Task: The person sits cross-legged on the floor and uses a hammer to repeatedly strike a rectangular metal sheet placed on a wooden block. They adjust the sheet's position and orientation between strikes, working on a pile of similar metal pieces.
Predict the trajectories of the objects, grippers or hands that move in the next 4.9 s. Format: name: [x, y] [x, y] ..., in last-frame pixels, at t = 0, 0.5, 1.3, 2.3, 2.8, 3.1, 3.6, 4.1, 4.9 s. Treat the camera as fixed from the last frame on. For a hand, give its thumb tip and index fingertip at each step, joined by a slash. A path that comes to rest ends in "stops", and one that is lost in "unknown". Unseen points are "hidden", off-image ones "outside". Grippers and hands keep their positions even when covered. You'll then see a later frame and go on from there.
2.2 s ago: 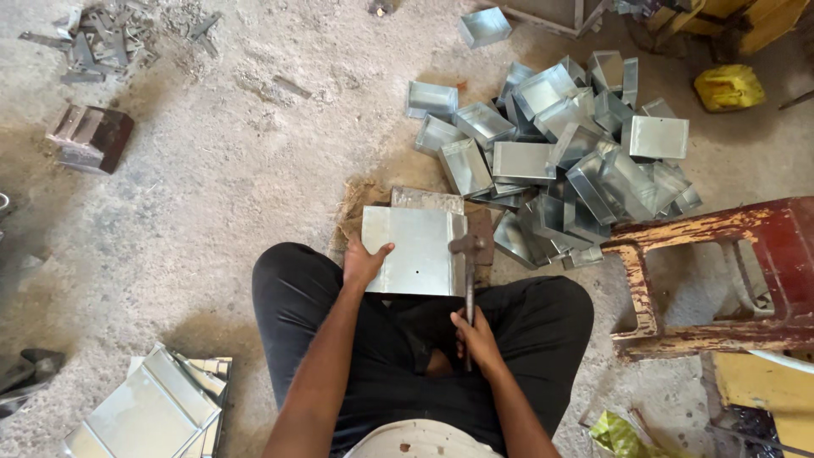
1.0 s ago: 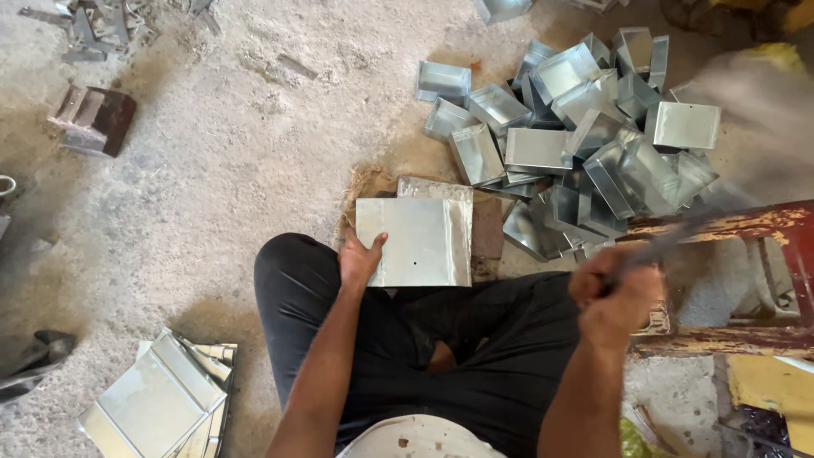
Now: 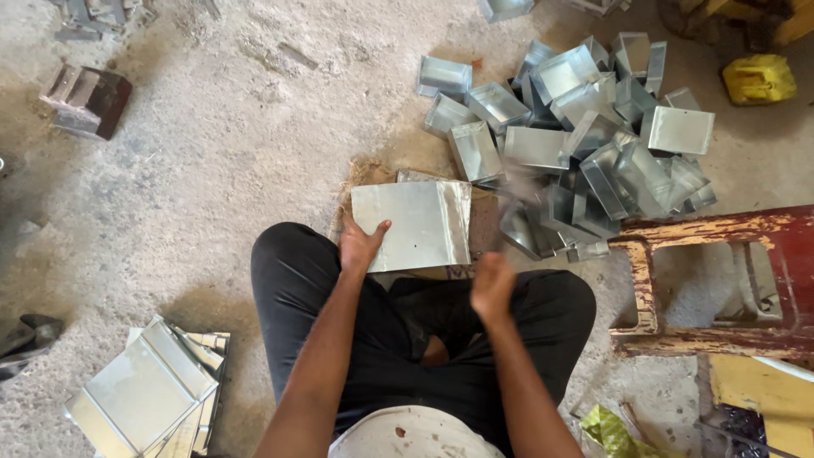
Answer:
metal hammer: [505, 226] [703, 298] [522, 229] [580, 186] [473, 237] [685, 242] [495, 204] [486, 253] [488, 247]
left hand: [391, 224]/[347, 218] [392, 219]/[349, 214] [390, 217]/[354, 217] [388, 219]/[342, 204] [386, 215]/[342, 207] stops
right hand: [495, 252]/[488, 261] [612, 306]/[583, 276] [502, 252]/[487, 251] [577, 246]/[553, 263] [482, 274]/[483, 278] [624, 305]/[587, 291] [499, 260]/[492, 277] [479, 288]/[476, 295] [490, 294]/[487, 307]

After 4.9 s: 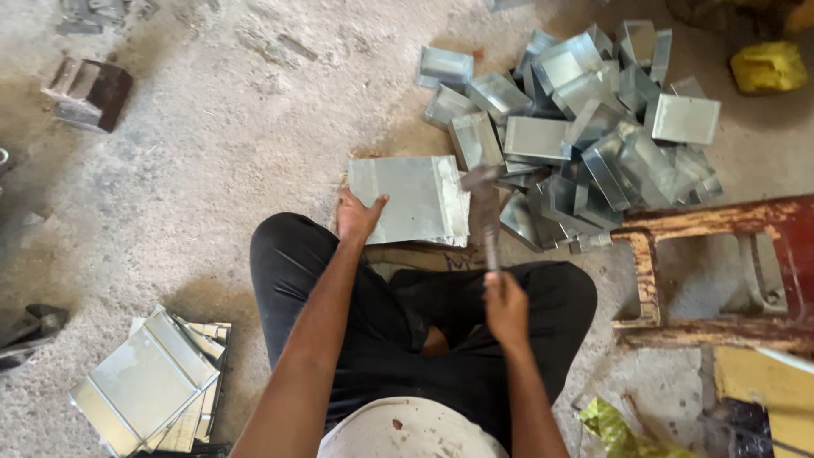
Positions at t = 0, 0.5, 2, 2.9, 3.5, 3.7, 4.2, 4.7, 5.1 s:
metal hammer: [490, 229] [741, 405] [479, 253] [489, 267] [460, 246] [503, 217] [486, 197] [465, 220] [460, 218]
rectangular metal sheet with hole: [407, 200] [410, 193] [411, 202] [408, 201] [404, 200] [408, 214] [410, 218] [417, 227] [411, 216]
left hand: [387, 193]/[351, 189] [389, 191]/[354, 186] [390, 193]/[350, 188] [387, 197]/[349, 194] [380, 197]/[339, 184] [384, 212]/[337, 198] [387, 222]/[349, 213] [382, 208]/[359, 192] [378, 200]/[351, 182]
right hand: [491, 276]/[490, 289] [695, 414]/[666, 349] [484, 287]/[478, 300] [487, 300]/[485, 310] [473, 276]/[471, 285] [502, 270]/[490, 282] [490, 247]/[475, 261] [474, 255]/[467, 265] [461, 254]/[473, 231]

